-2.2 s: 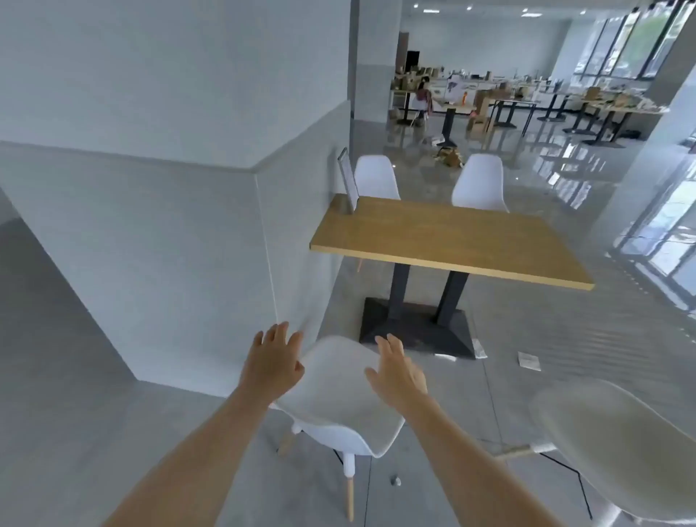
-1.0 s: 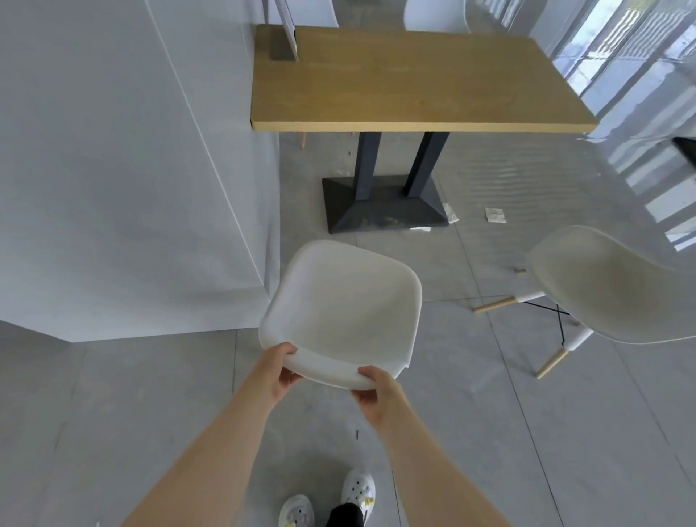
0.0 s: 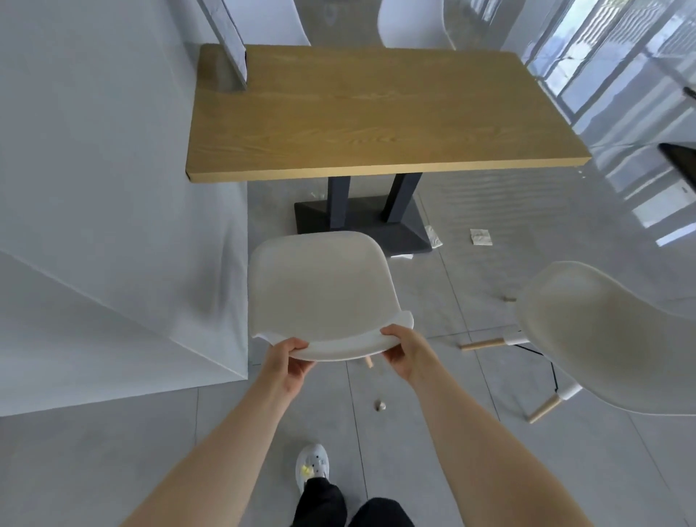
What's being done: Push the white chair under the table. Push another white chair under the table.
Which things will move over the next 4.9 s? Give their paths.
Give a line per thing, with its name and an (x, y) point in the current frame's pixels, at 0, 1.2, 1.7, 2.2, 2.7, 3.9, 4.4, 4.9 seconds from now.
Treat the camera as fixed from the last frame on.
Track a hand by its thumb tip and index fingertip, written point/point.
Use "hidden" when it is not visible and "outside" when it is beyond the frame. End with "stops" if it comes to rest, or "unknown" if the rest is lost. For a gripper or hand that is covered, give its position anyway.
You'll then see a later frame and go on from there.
white chair with wooden legs: (324, 299) (307, 269) stops
white chair with wooden legs: (607, 342) (607, 342) (607, 342) (607, 342) (607, 342) (599, 335) (565, 319) (503, 278)
left hand: (309, 347)/(305, 335) (281, 283)/(284, 284) (471, 363)/(478, 365) outside outside outside outside (656, 301)/(638, 293)
right hand: (380, 333)/(381, 324) (380, 288)/(380, 284) (597, 392)/(594, 385) outside outside outside outside (693, 288)/(671, 280)

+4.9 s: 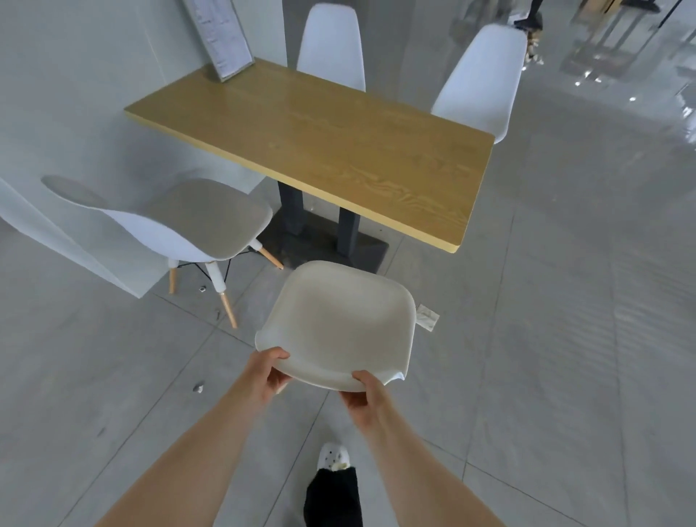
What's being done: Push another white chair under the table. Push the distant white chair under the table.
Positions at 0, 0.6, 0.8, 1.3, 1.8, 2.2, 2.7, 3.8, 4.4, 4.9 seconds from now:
white chair with wooden legs: (339, 326) (331, 268) (323, 274) (318, 268) (363, 190) stops
left hand: (289, 357)/(289, 343) (275, 266)/(273, 260) (266, 273)/(268, 264) (231, 244)/(226, 246) (392, 300)/(397, 302) (592, 297)/(601, 300) (650, 194)/(665, 195) (644, 81)/(649, 80) (617, 45)/(623, 43) (584, 32)/(584, 34)
right hand: (347, 378)/(355, 367) (322, 288)/(333, 284) (310, 297)/(318, 292) (331, 305)/(336, 300) (474, 366)/(471, 358) outside outside outside/(694, 87) (658, 45)/(652, 45) (618, 19)/(615, 17)

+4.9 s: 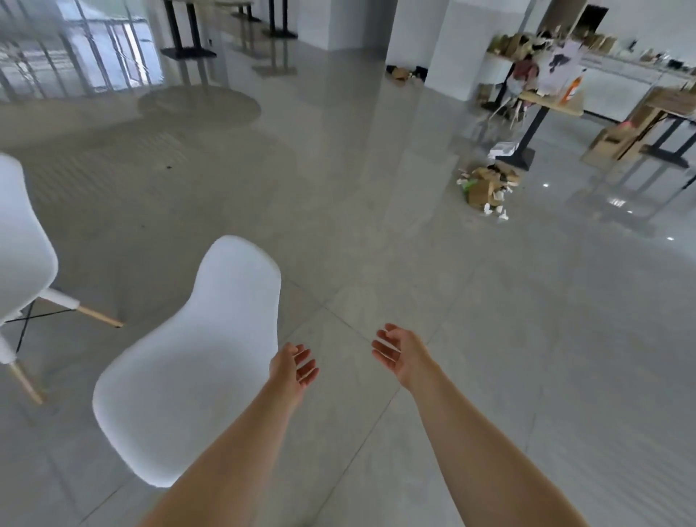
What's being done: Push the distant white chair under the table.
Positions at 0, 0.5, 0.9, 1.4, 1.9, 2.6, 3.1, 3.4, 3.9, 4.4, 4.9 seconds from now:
white chair with wooden legs: (194, 364) (194, 364) (194, 364) (194, 364) (207, 351) (129, 382) (13, 436) outside outside stops
left hand: (297, 353)/(307, 351) (318, 275)/(324, 269) (279, 257)/(283, 251) (267, 271)/(267, 265) (266, 263)/(261, 273) (189, 292)/(178, 307) (55, 338)/(40, 353) outside outside outside outside
right hand: (386, 338)/(381, 330) (376, 236)/(371, 232) (302, 214)/(296, 212) (252, 226)/(245, 228) (240, 241)/(233, 250) (168, 267)/(158, 270) (35, 308)/(22, 315) outside outside outside outside

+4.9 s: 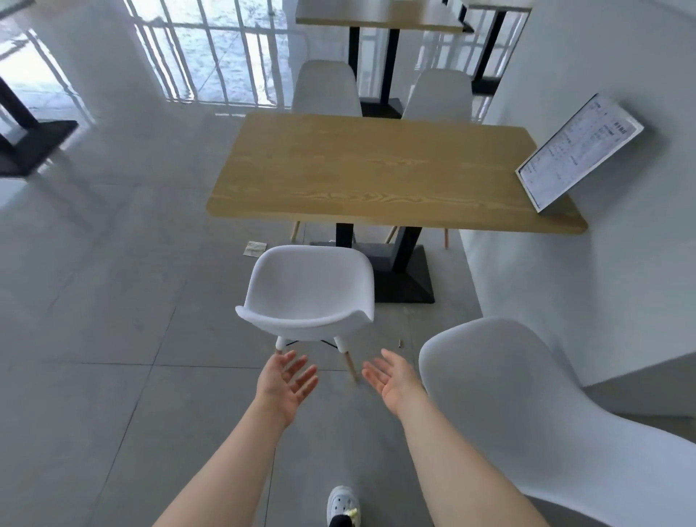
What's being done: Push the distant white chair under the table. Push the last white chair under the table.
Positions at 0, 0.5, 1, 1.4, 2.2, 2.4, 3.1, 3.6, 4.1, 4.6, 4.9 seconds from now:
white chair with wooden legs: (533, 418) (533, 418) (533, 418) (533, 418) (534, 407) (528, 399) (471, 323) (467, 294) (470, 294) (472, 288) (468, 287)
left hand: (289, 359)/(299, 353) (332, 505)/(348, 495) outside outside (681, 503)/(666, 491) (659, 488)/(653, 481) (531, 353)/(512, 343) (520, 308)/(502, 301) (486, 299)/(479, 297) (352, 300)/(354, 310) (323, 306)/(325, 304)
right hand: (379, 353)/(378, 354) (476, 503)/(471, 497) outside outside outside/(692, 462) outside (565, 352)/(562, 348) (550, 308)/(548, 305) (544, 303)/(541, 306) (505, 299)/(504, 303) (495, 298)/(496, 301)

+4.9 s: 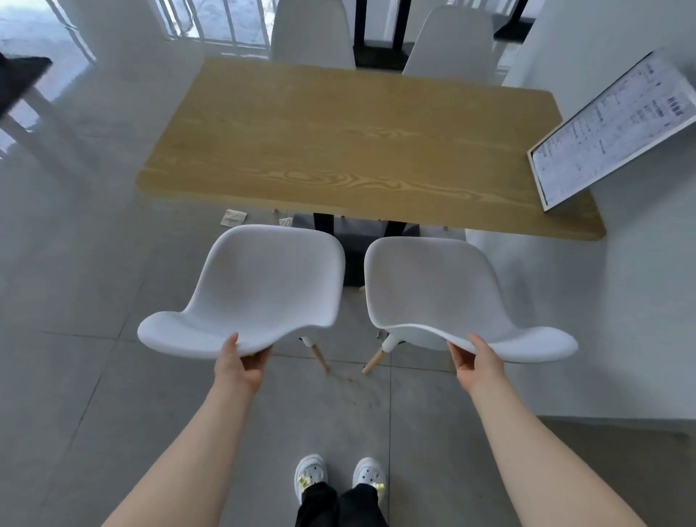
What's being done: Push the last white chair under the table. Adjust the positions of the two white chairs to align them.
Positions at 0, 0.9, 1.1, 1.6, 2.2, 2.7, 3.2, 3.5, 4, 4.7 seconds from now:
white chair with wooden legs: (261, 291) (271, 302) (271, 300) (273, 300) (312, 148) stops
white chair with wooden legs: (448, 299) (440, 311) (439, 316) (440, 314) (463, 247) stops
left hand: (244, 330)/(250, 327) (279, 345)/(275, 341) (280, 343)/(275, 340) (281, 347)/(276, 345) (225, 374)/(232, 375) outside outside outside outside outside
right hand: (463, 333)/(464, 336) (439, 346)/(443, 348) (438, 361)/(442, 359) (436, 353)/(440, 353) (371, 343)/(366, 351) (211, 315)/(211, 314) (88, 246)/(82, 248) (19, 176)/(9, 177) (22, 71)/(13, 70) outside

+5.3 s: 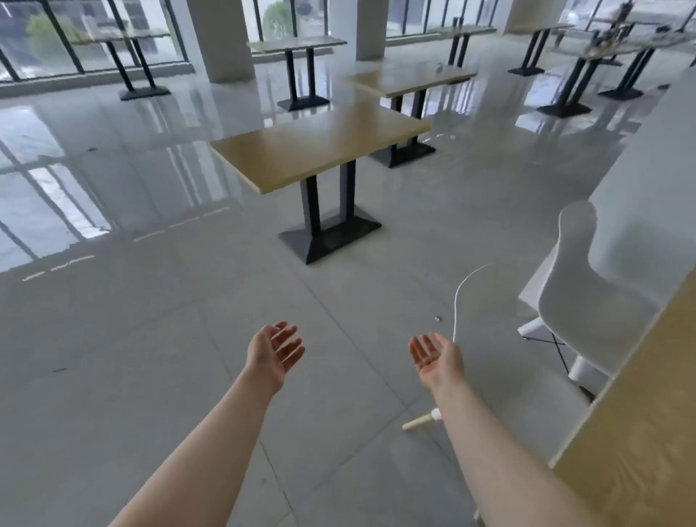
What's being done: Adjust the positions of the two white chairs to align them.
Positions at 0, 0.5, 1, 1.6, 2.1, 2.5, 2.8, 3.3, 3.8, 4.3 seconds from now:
white chair with wooden legs: (593, 304) (593, 304) (593, 304) (593, 304) (593, 304) (593, 279) (594, 281) (583, 284) stops
white chair with wooden legs: (517, 375) (517, 375) (517, 375) (517, 375) (517, 375) (514, 351) (510, 357) (510, 343) (514, 344) (516, 342)
left hand: (279, 333)/(290, 327) (360, 221)/(368, 222) (416, 174)/(422, 174) (514, 186)/(519, 188) (569, 210)/(567, 208) (579, 219)/(580, 223) (573, 225)/(580, 224) (562, 228)/(571, 230) (566, 229)/(574, 230) (567, 231)/(573, 231)
right hand: (431, 339)/(426, 338) (445, 260)/(441, 259) (470, 231)/(466, 229) (519, 251)/(517, 252) (528, 262)/(526, 260) (512, 272)/(511, 276) (513, 272)/(506, 288) (517, 263)/(512, 278) (519, 263)/(518, 275) (520, 264)/(520, 270)

